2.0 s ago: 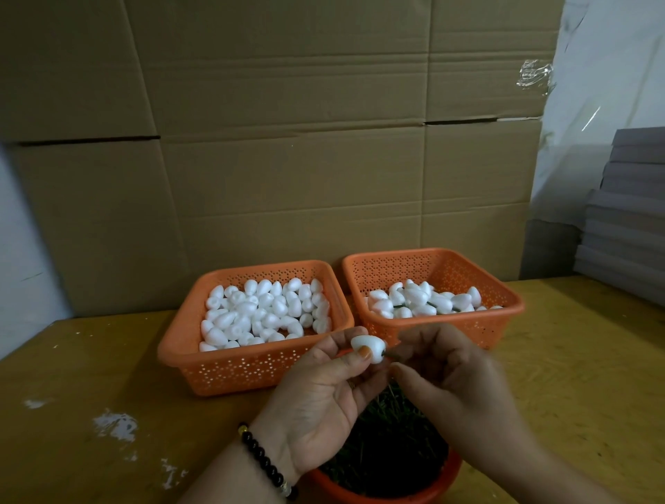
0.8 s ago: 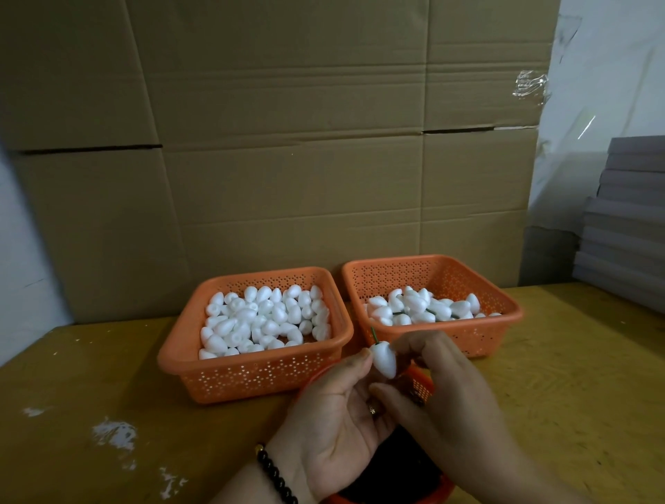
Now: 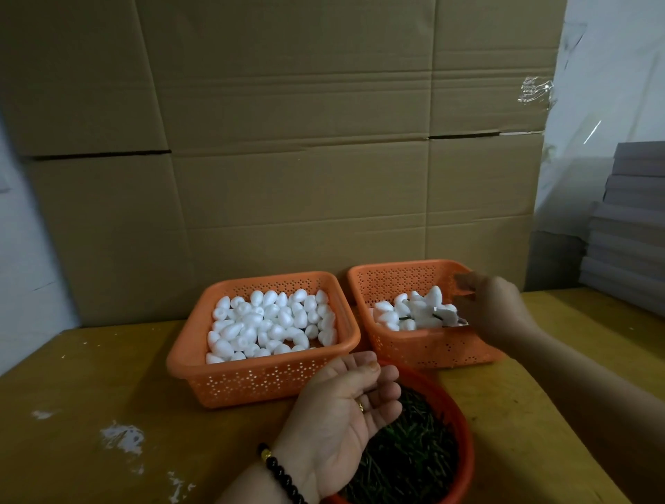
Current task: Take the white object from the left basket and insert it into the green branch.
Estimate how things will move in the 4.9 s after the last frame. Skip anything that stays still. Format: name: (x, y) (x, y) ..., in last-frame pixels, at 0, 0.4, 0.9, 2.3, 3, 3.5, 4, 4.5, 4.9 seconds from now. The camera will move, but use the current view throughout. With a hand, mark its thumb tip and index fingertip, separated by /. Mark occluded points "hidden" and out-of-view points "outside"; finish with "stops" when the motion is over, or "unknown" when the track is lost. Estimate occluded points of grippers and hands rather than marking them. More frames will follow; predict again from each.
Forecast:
white foam bud: hidden hidden hidden hidden (317, 309) (347, 335) (353, 346) stops
left hand: (382, 370)/(384, 357) (380, 365)/(384, 354) (326, 314)/(331, 306) (300, 351)/(303, 355) (318, 327)/(327, 292) (352, 357)/(351, 325) (364, 365)/(367, 329) (373, 361)/(363, 318) (355, 348)/(363, 329)
right hand: (459, 297)/(452, 281) (408, 309)/(420, 341) (406, 335)/(398, 333) (371, 438)/(367, 422) (378, 416)/(373, 411) (395, 400)/(375, 390) (392, 402)/(387, 396) (397, 389)/(386, 350) (403, 392)/(409, 390)

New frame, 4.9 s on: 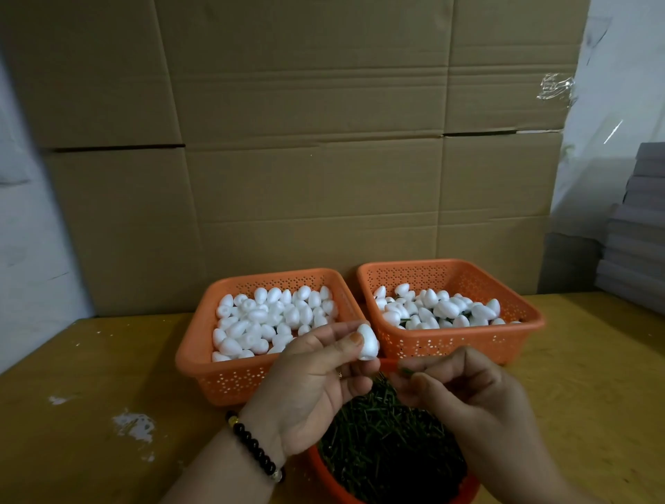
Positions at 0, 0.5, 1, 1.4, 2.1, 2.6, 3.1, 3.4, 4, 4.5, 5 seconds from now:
white foam bud: (367, 342) (367, 343) (373, 342) (375, 348) (385, 358) (389, 364) (393, 366) (395, 367) (396, 371) (394, 366) (386, 359)
short green stem: (404, 371) (422, 362) (424, 354) (415, 352) (406, 365) (408, 371) (412, 374) (413, 376) (414, 379) (412, 374) (407, 369)
left hand: (366, 345)/(374, 326) (367, 352)/(383, 329) (371, 339)/(391, 339) (375, 344)/(391, 340) (388, 360)/(384, 344) (393, 368)/(388, 350) (400, 374)/(388, 354) (403, 377)/(389, 355) (407, 382)/(389, 358) (403, 379)/(389, 354) (393, 370)/(391, 345)
right hand: (414, 390)/(420, 389) (425, 378)/(422, 360) (431, 365)/(417, 340) (430, 375)/(419, 354) (411, 384)/(416, 376) (414, 386)/(415, 382) (413, 387)/(414, 383) (414, 388)/(415, 385) (413, 389)/(412, 388) (411, 388)/(411, 368) (409, 392)/(415, 360)

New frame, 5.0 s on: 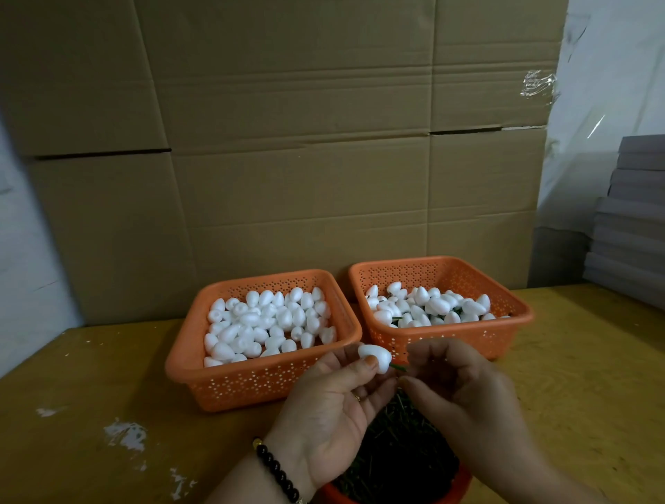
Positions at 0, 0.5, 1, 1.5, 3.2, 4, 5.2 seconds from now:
white foam bud: (376, 357) (363, 344) (378, 348) (426, 307) hidden hidden hidden
short green stem: (397, 367) (378, 348) (384, 328) (423, 294) hidden hidden hidden
white foam bud: hidden hidden hidden hidden hidden (320, 322) (351, 354)
left hand: (383, 368)/(381, 344) (365, 351)/(372, 326) (375, 349)/(398, 350) (394, 369)/(396, 361) unknown
right hand: (400, 390)/(404, 358) (397, 392)/(405, 358) (394, 378)/(392, 345) (422, 318)/(427, 307) unknown

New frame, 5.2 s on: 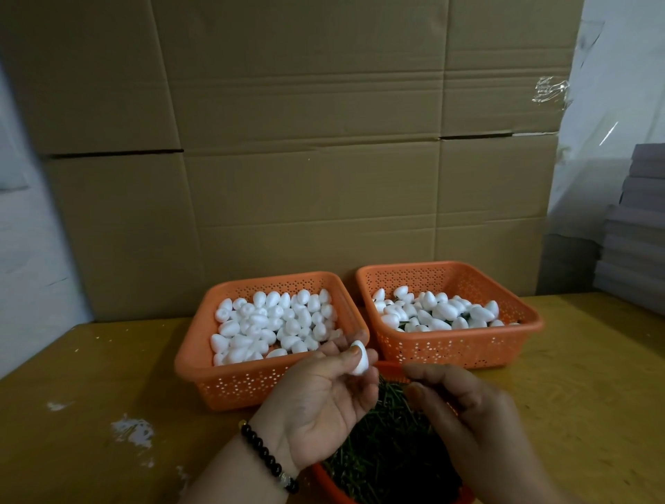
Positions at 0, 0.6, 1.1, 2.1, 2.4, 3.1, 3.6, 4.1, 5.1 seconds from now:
white foam bud: (359, 357) (373, 355) (389, 363) (396, 370) (398, 372) (396, 369) (392, 366) (397, 368) (395, 362)
left hand: (370, 358)/(376, 337) (373, 344)/(387, 344) (389, 355)/(394, 343) (397, 365)/(399, 354) (398, 363)/(398, 352) (395, 363)/(398, 351) (392, 360)/(403, 353) (398, 363)/(405, 352) (394, 365)/(402, 346)
right hand: (411, 394)/(398, 372) (416, 390)/(414, 370) (417, 391)/(419, 376) (414, 388)/(418, 383) (415, 387)/(419, 384) (414, 394)/(417, 368) (416, 389)/(418, 355) (421, 382)/(416, 369) (418, 397)/(420, 348)

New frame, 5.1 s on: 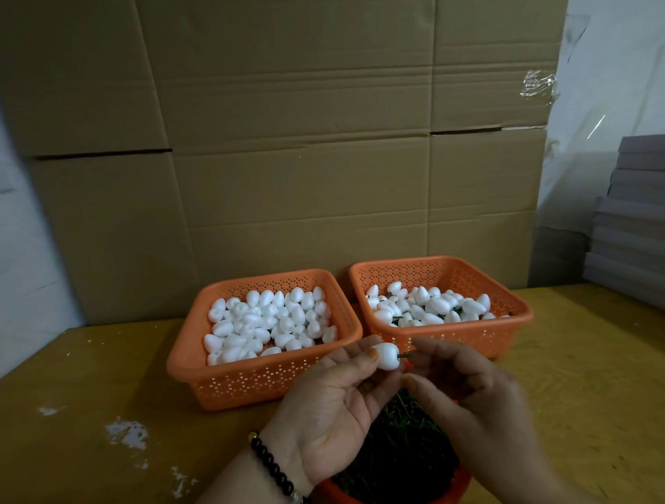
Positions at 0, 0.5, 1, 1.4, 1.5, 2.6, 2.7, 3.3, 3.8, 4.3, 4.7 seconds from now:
white foam bud: (387, 356) (395, 366) (417, 330) (436, 291) (436, 306) hidden hidden hidden hidden hidden hidden
short green stem: (405, 354) (417, 353) (429, 353) hidden hidden hidden hidden hidden hidden hidden hidden
white foam bud: hidden hidden hidden hidden hidden hidden hidden (285, 318) (322, 313) (341, 320) (329, 322)
left hand: (386, 360)/(393, 341) (394, 381)/(386, 329) (352, 340)/(352, 325) (359, 351)/(359, 335) (360, 352)/(360, 336) (262, 352)/(263, 351) (261, 355)/(267, 351) (286, 337)/(290, 309) (322, 324)/(334, 294) (341, 339)/(344, 305) (341, 344)/(339, 305)
right hand: (409, 391)/(411, 343) (389, 390)/(398, 349) (433, 339)/(406, 328) (436, 296)/(442, 285) (442, 291)/(447, 272) (377, 478)/(347, 403) (374, 472)/(346, 402) (358, 433)/(347, 406) (360, 435)/(340, 409) (365, 451)/(355, 432) (368, 398)/(380, 403)

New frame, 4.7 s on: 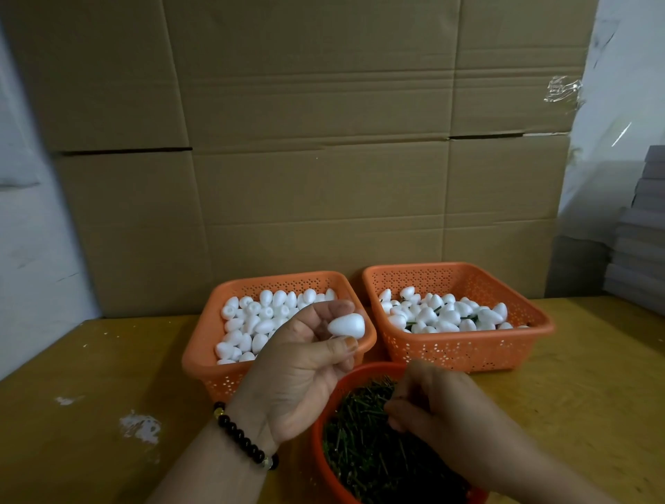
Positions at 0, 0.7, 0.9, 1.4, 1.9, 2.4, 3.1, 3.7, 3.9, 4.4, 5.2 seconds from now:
white foam bud: (347, 326) (360, 341) (364, 336) (364, 323) (367, 331) (377, 336) (386, 341) (388, 344) (387, 344) (385, 340) (381, 349)
short green stem: hidden hidden hidden (389, 365) (405, 337) (403, 340) (408, 344) (410, 345) (409, 345) (402, 341) hidden
left hand: (359, 349)/(358, 309) (381, 365)/(361, 332) (381, 353)/(374, 325) (358, 328)/(374, 305) (364, 333)/(383, 319) (380, 339)/(392, 327) (388, 345)/(396, 335) (389, 346)/(396, 336) (390, 346)/(396, 336) (384, 337)/(403, 335) (399, 374)/(391, 334)
right hand: (384, 405)/(396, 411) (391, 386)/(388, 381) (392, 382)/(386, 379) (403, 369)/(388, 357) (427, 349)/(416, 341) (421, 352)/(414, 343) (420, 351)/(413, 346) (418, 353)/(411, 348) (418, 354)/(410, 348) (391, 382)/(403, 334) (387, 382)/(407, 329)

